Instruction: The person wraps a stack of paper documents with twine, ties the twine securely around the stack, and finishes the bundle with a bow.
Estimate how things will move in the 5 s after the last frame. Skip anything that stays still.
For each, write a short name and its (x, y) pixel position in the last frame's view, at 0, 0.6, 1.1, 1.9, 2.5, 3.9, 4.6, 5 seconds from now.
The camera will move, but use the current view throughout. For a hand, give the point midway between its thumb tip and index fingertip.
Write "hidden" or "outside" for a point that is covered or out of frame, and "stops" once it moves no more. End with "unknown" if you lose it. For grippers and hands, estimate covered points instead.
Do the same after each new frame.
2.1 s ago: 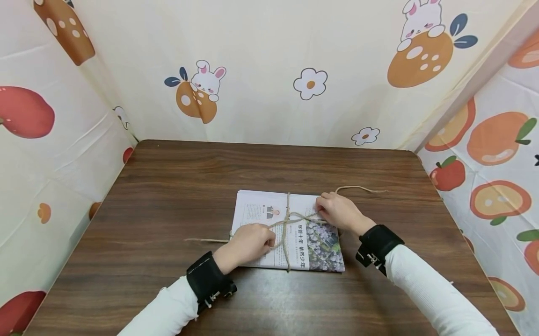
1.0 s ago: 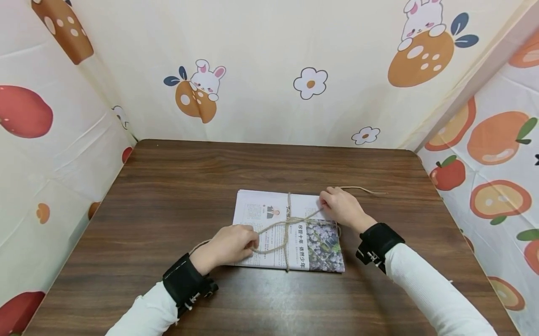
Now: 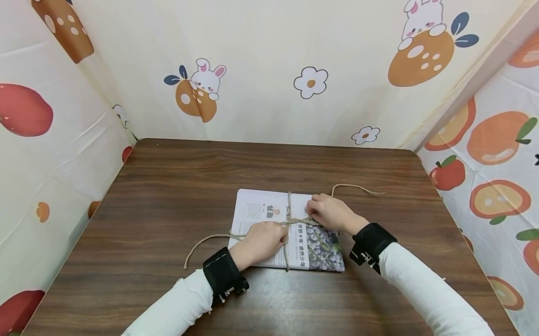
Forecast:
left hand: (281, 243) (266, 245) (272, 238) (287, 213) (291, 210) (285, 217) (277, 219) (274, 219)

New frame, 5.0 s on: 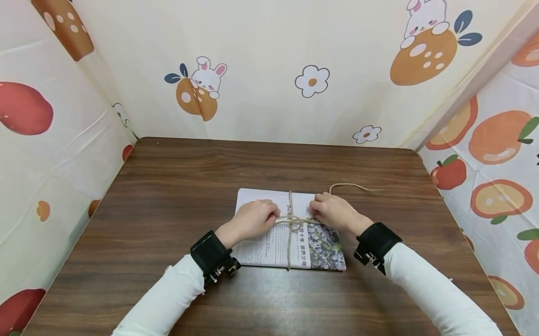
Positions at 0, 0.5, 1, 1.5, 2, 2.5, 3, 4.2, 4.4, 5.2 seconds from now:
left hand: (275, 219) (262, 227) (251, 228) (256, 245) (255, 254) (259, 232) (265, 213) (292, 214) stops
right hand: (316, 215) (320, 209) (322, 209) (321, 206) (322, 203) (325, 200) (327, 197) (328, 188) (328, 186) (309, 198)

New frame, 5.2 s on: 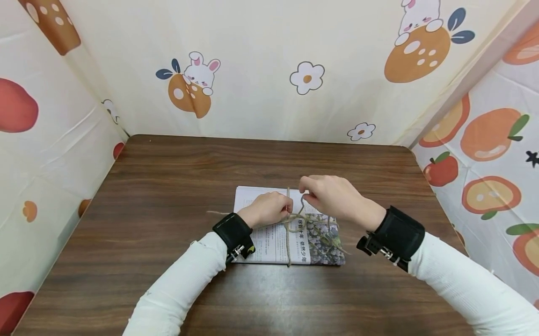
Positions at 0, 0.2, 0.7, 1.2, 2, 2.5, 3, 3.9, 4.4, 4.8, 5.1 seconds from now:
left hand: (287, 214) (288, 214) (285, 214) (285, 215) (284, 212) (292, 219) (296, 222) (291, 224) (284, 222) (279, 222) (277, 222)
right hand: (305, 196) (299, 200) (291, 222) (306, 215) (305, 221) (307, 222) (305, 225) (297, 225) (297, 224) (285, 225) (287, 225)

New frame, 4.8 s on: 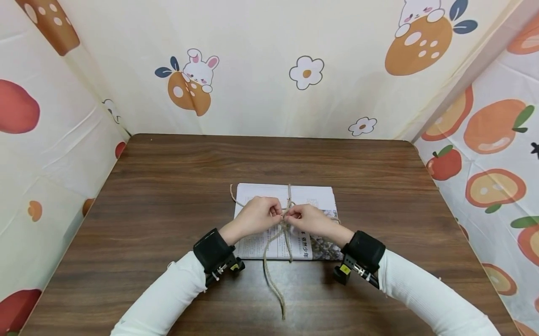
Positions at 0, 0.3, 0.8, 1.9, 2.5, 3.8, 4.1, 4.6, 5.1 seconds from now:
tan jute twine: (286, 221) (285, 220) (286, 220) (288, 218) (289, 218) (291, 215) (293, 217) (298, 220) (294, 218)
left hand: (280, 218) (278, 219) (276, 219) (273, 218) (275, 218) (280, 218) (287, 219) (298, 221) (299, 226)
right hand: (286, 221) (287, 221) (294, 217) (308, 215) (322, 213) (326, 216) (320, 219) (309, 230) (297, 239)

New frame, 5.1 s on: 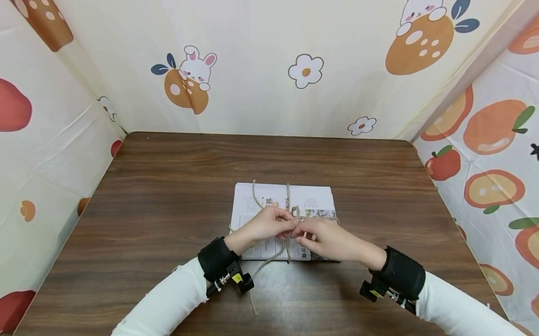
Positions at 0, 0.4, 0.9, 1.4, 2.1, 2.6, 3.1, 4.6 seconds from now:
tan jute twine: (293, 218) (291, 219) (287, 219) (284, 222) (282, 227) (281, 226) (283, 223) (287, 220)
left hand: (297, 226) (287, 230) (271, 232) (263, 234) (260, 235) (259, 236) (257, 237) (249, 242)
right hand: (295, 240) (302, 215) (292, 200) (276, 206) (277, 211) (275, 205) (289, 193) (328, 185)

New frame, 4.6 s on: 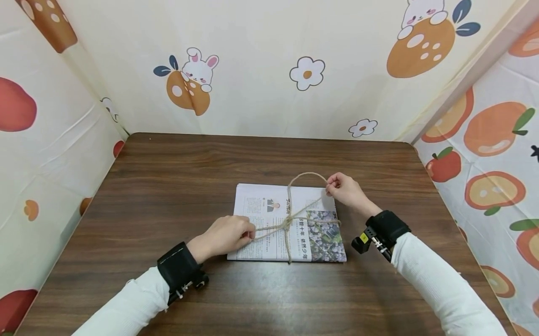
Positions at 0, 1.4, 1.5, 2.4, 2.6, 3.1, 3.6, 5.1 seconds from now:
left hand: (250, 242) (277, 233) (277, 232) (265, 234) (261, 238) (260, 245) (261, 239) (272, 229)
right hand: (329, 186) (306, 213) (306, 214) (310, 206) (312, 206) (312, 203) (314, 203) (313, 207)

